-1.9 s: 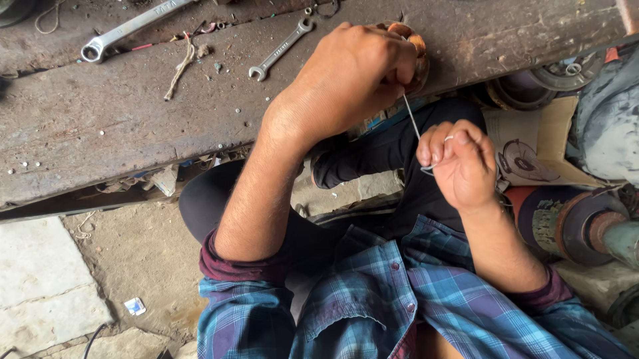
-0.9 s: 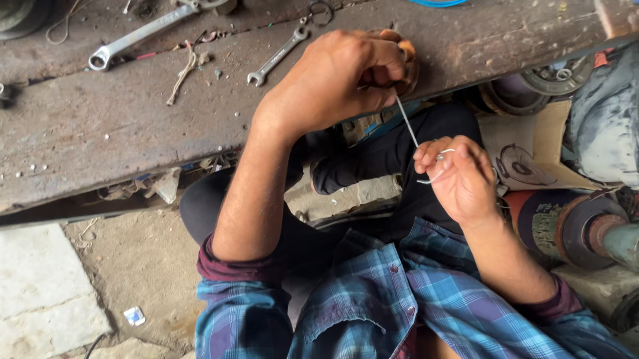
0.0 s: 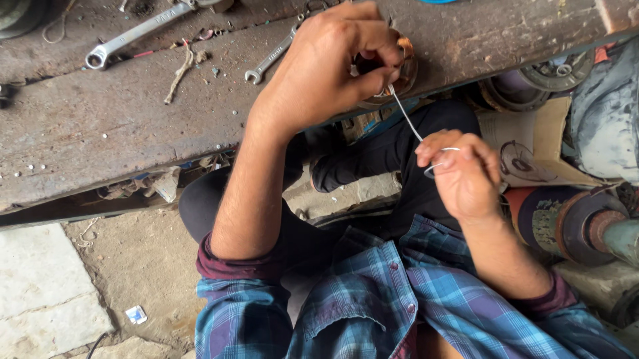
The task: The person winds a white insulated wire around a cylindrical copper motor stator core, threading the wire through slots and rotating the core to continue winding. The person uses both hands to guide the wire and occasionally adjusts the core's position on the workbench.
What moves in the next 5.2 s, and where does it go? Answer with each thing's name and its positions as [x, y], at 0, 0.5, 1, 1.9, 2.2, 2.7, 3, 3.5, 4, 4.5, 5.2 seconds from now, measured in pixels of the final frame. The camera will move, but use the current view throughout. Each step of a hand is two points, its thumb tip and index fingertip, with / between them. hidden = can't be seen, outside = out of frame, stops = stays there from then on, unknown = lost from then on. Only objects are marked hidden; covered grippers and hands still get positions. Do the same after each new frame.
white winding cord: [411, 126] [477, 104] [444, 38] [396, 92] [412, 101] [366, 134] [374, 87] [359, 112] [305, 97] [367, 59] [398, 111]
left hand: [389, 78]/[387, 67] [453, 76]/[438, 73] [372, 2]/[359, 0] [424, 61]/[419, 38] [406, 95]/[411, 82] outside [427, 165]/[445, 117] outside [427, 166]/[412, 142] outside [393, 54]/[385, 81]
right hand: [468, 148]/[448, 169] [509, 147]/[490, 154] [532, 90]/[506, 86] [439, 50]/[451, 28] [432, 90]/[443, 64] [391, 180]/[380, 172] [424, 132]/[423, 133] [400, 194]/[387, 194] [425, 139]/[430, 146] [482, 139]/[472, 151] [445, 103]/[435, 119]

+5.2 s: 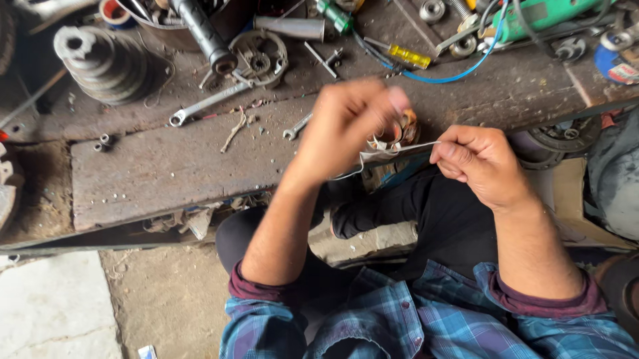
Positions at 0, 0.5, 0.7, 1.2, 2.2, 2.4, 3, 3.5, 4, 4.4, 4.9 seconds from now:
white winding cord: [404, 149] [437, 124] [414, 135] [396, 80] [387, 110] [392, 90] [374, 127] [376, 127] [403, 113] [412, 114] [366, 143]
left hand: [396, 103]/[393, 124] [445, 141]/[421, 131] [415, 95]/[393, 102] [371, 50]/[364, 60] [390, 78]/[378, 83] [386, 79]/[376, 82] [388, 75]/[380, 73] [393, 74]/[380, 73] [399, 78]/[388, 76] [399, 78]/[390, 73] [403, 76]/[392, 72]
right hand: [444, 145]/[437, 158] [462, 111]/[449, 126] [452, 124]/[442, 135] [430, 145]/[431, 137] [490, 49]/[496, 47] [467, 65]/[475, 61] [404, 117]/[400, 113] [401, 111]/[399, 110] [400, 110]/[396, 108] [397, 121]/[396, 120] [404, 140]/[416, 125]

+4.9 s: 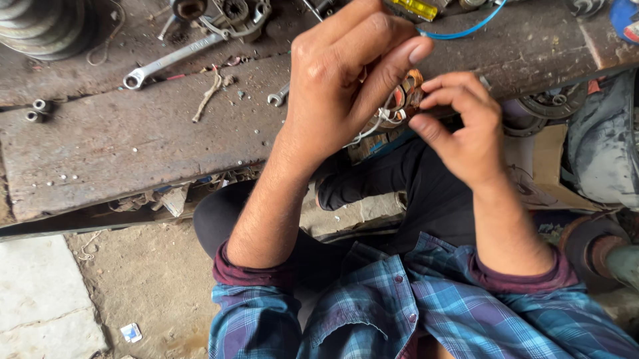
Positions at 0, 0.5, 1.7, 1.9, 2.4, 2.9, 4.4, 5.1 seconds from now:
white winding cord: [374, 125] [383, 122] [437, 117] [416, 124] [461, 141] [446, 163] [416, 140] [431, 156]
copper-wound motor stator core: [395, 98] [395, 98] [395, 98] [395, 98] [395, 98] [395, 98] [404, 84] [399, 84]
left hand: [424, 43]/[411, 36] [432, 40]/[417, 37] [439, 70]/[440, 40] [414, 58]/[416, 37] [374, 78]/[359, 9] [455, 77]/[463, 21] [396, 93]/[426, 25] [407, 60]/[403, 52]
right hand: [408, 117]/[422, 100] [414, 123]/[421, 116] [461, 168]/[478, 144] [413, 168]/[415, 151] [548, 194]/[545, 215] [501, 202]/[512, 209] [432, 196]/[424, 200] [473, 234]/[468, 229]

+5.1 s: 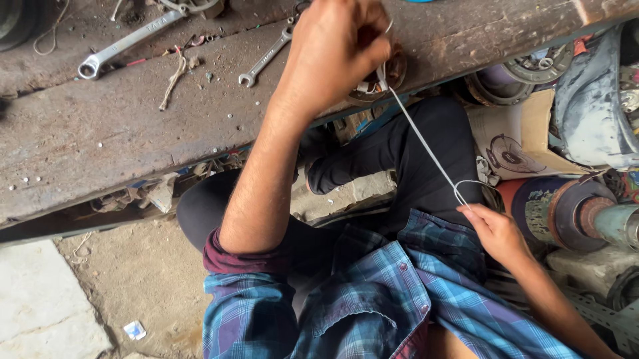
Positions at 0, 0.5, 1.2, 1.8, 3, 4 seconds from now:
white winding cord: [419, 138] [429, 155] [441, 157] [430, 203] [436, 168] [457, 130]
copper-wound motor stator core: [377, 68] [382, 66] [384, 64] [373, 68] [377, 55] [372, 52]
left hand: [386, 38]/[381, 29] [390, 50]/[381, 48] [384, 80]/[384, 74] [380, 77]/[372, 71] [380, 85]/[375, 65] [452, 151]/[475, 83]
right hand: [466, 213]/[461, 207] [500, 221]/[496, 219] [535, 224]/[536, 233] [595, 218]/[598, 234] [513, 203]/[522, 224] [446, 159]/[448, 155]

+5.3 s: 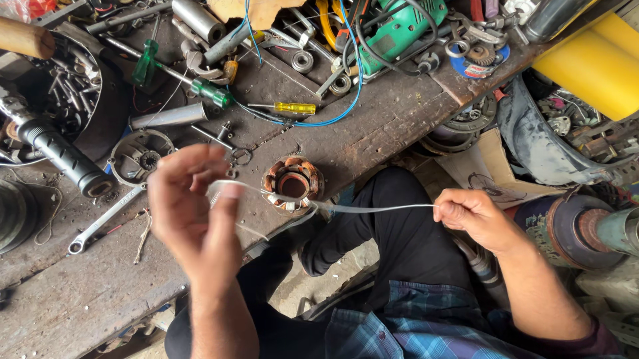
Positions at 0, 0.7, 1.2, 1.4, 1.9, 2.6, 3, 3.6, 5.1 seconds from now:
white winding cord: [344, 208] [381, 234] [312, 214] [286, 219] [364, 214] [326, 231] [346, 285] [341, 244] [348, 220]
left hand: [238, 180]/[221, 165] [373, 233]/[366, 207] [196, 194]/[216, 194] [67, 219]/[98, 217] [375, 239]/[360, 216] [299, 243]/[297, 239] [307, 209]/[298, 199] [309, 198]/[310, 192] [314, 182]/[300, 180]
right hand: [442, 209]/[439, 223] [402, 223]/[402, 238] [393, 235]/[398, 246] [391, 228]/[392, 230] [378, 213]/[376, 210] [369, 190]/[363, 184] [330, 181]/[322, 177] [318, 176]/[314, 172] [316, 179]/[311, 171]

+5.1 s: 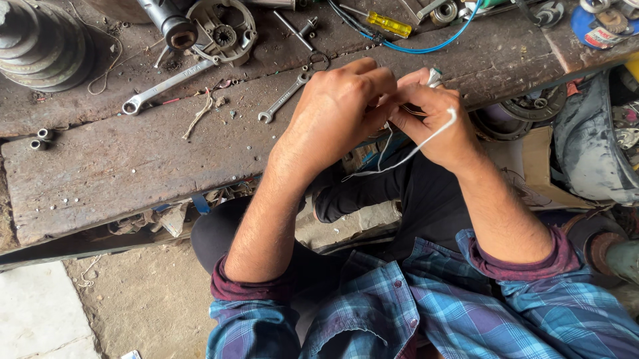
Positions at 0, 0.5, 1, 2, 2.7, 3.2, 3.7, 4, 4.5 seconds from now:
white winding cord: [409, 157] [414, 169] [413, 163] [394, 166] [401, 175] [397, 170] [397, 174] [400, 189] [392, 188]
left hand: [394, 102]/[380, 96] [392, 111]/[385, 108] [392, 111]/[385, 108] [386, 106]/[380, 106] [388, 108]/[385, 104] [385, 108]/[386, 106] [391, 107]/[390, 105] stops
right hand: [385, 107]/[385, 95] [385, 144]/[392, 136] [387, 138]/[387, 136] [387, 138]/[400, 127] [376, 144]/[374, 143] [408, 144]/[403, 142] [381, 146]/[380, 143] [386, 142]/[385, 140] [380, 139]/[386, 137]

